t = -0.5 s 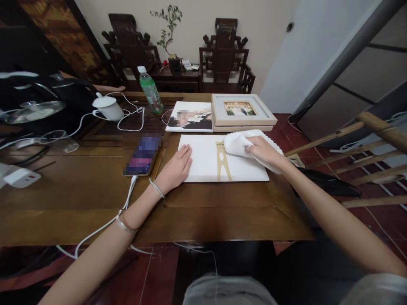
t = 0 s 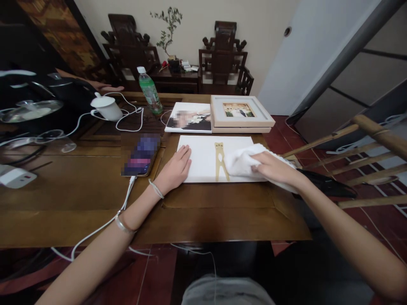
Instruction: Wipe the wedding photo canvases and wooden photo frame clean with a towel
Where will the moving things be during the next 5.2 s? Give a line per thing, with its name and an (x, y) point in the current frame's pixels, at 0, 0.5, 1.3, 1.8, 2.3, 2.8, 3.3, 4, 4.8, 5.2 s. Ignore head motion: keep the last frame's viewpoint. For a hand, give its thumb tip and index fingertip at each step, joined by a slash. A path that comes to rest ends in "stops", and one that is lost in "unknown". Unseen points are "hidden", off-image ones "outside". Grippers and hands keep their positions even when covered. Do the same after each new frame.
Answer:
white towel: (251, 162) (222, 145) (220, 140) (218, 168) (208, 144) (210, 158) (203, 136) (256, 168) (247, 153) (252, 161)
left hand: (191, 161)/(193, 150) (191, 161)/(194, 150) (190, 161)/(193, 149) (190, 160)/(193, 150) (188, 153)/(192, 144) (190, 157)/(194, 150) (190, 160)/(193, 150) stops
right hand: (256, 169)/(256, 171) (223, 159)/(216, 161) (213, 148)/(207, 149) (217, 185)/(212, 189) (198, 159)/(191, 158) (212, 169)/(208, 172) (188, 134)/(187, 135) (262, 182)/(264, 184) (249, 163)/(252, 165) (258, 171)/(259, 173)

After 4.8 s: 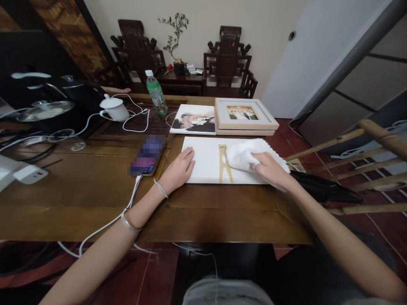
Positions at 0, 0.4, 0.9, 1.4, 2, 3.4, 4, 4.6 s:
white towel: (251, 155) (256, 164) (249, 145) (258, 166) (240, 175) (214, 146) (223, 150) (222, 139)
left hand: (195, 162)/(197, 153) (195, 162)/(198, 153) (195, 162)/(197, 153) (195, 161)/(197, 153) (195, 162)/(197, 153) (190, 150)/(194, 144) (195, 162)/(199, 152) (195, 162)/(199, 153)
right hand: (253, 166)/(255, 167) (261, 173)/(262, 175) (249, 151)/(248, 151) (256, 171)/(257, 174) (245, 203)/(223, 202) (202, 166)/(193, 161) (218, 166)/(208, 165) (216, 140)/(209, 144)

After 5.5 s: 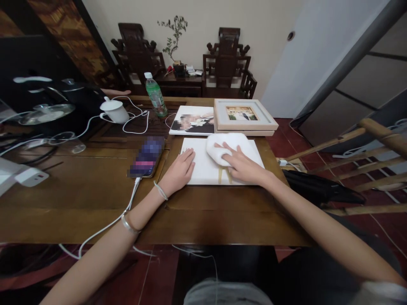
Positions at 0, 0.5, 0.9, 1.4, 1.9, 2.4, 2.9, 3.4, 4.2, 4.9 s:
white towel: (229, 148) (229, 176) (222, 147) (228, 181) (212, 147) (219, 168) (201, 139) (257, 155) (267, 163) (306, 166)
large dark wedding canvas with white back: (223, 168) (223, 168) (223, 168) (223, 168) (223, 168) (223, 168) (223, 168) (223, 168) (230, 156) (288, 111)
left hand: (195, 163)/(197, 154) (194, 164)/(197, 154) (194, 164)/(197, 154) (195, 164)/(197, 154) (187, 151)/(190, 143) (196, 160)/(199, 151) (196, 165)/(201, 156) (196, 165)/(196, 155) (175, 137)/(177, 123) (204, 187)/(194, 168)
right hand: (234, 167)/(216, 162) (231, 204)/(213, 201) (224, 161)/(208, 157) (225, 207)/(209, 205) (202, 164)/(193, 159) (224, 185)/(212, 190) (190, 145)/(186, 147) (260, 171)/(245, 168) (272, 185)/(261, 183) (273, 152)/(283, 156)

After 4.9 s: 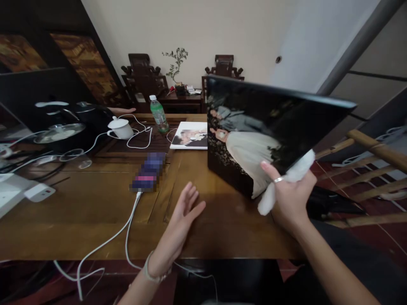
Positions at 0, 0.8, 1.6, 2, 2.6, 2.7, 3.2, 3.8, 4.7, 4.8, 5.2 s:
white towel: (289, 177) (292, 168) (251, 189) stops
large dark wedding canvas with white back: (261, 136) (216, 192) (186, 189) (186, 188) (185, 185) (184, 184) (183, 176) (184, 171) (189, 142) (188, 142) (188, 146)
small white wedding canvas: (191, 136) (191, 136) (191, 136) (191, 134) (191, 134) (190, 133) (189, 129) (180, 119) (187, 123) (187, 124) (189, 127)
left hand: (201, 198)/(193, 181) (199, 232)/(195, 211) (182, 219)/(175, 202) (182, 216)/(173, 201) (183, 211)/(172, 197) (181, 209)/(172, 195) (179, 203)/(174, 195) (182, 195)/(177, 195) (188, 148)/(188, 145) (189, 146)/(189, 144) (186, 139)/(189, 139)
right hand: (262, 165)/(272, 167) (288, 160)/(295, 156) (236, 172)/(233, 178) (205, 149)/(202, 145) (198, 146)/(198, 140) (198, 144)/(197, 139) (200, 138)/(189, 133) (198, 123)/(192, 121) (198, 129)/(193, 128) (198, 132)/(192, 131) (197, 141)/(192, 137)

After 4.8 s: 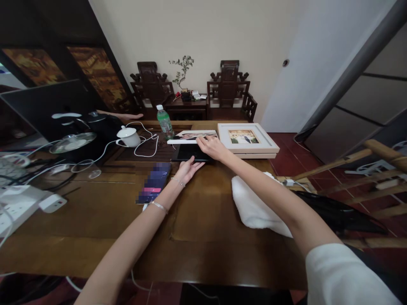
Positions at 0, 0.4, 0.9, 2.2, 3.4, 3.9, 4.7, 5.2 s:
white towel: (259, 205) (259, 205) (259, 205) (259, 205) (262, 203) (271, 189) (332, 183) (270, 194)
wooden photo frame: (244, 136) (244, 136) (245, 137) (240, 138) hidden hidden (232, 200) (230, 190)
left hand: (194, 156)/(194, 154) (191, 149)/(194, 149) (194, 149)/(196, 153) (207, 146)/(202, 152) unknown
right hand: (203, 144)/(197, 142) (202, 152)/(197, 147) (215, 143)/(212, 136) (262, 144)/(267, 145) (287, 218)/(286, 211) (270, 201)/(262, 194) (328, 190)/(329, 186) (279, 227)/(264, 227)

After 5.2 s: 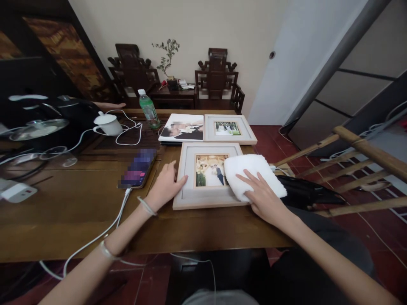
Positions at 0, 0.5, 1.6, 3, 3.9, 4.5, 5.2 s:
white towel: (253, 175) (252, 171) (254, 155) (251, 174) (245, 190) (239, 152) (238, 152)
left hand: (187, 177)/(183, 166) (191, 174)/(198, 163) (186, 174)/(196, 162) (194, 171)/(195, 161) stops
right hand: (258, 199)/(245, 201) (258, 192)/(245, 193) (249, 169)/(239, 170) (244, 193)/(230, 190) (240, 211)/(220, 206) (232, 168)/(220, 165) (233, 168)/(220, 164)

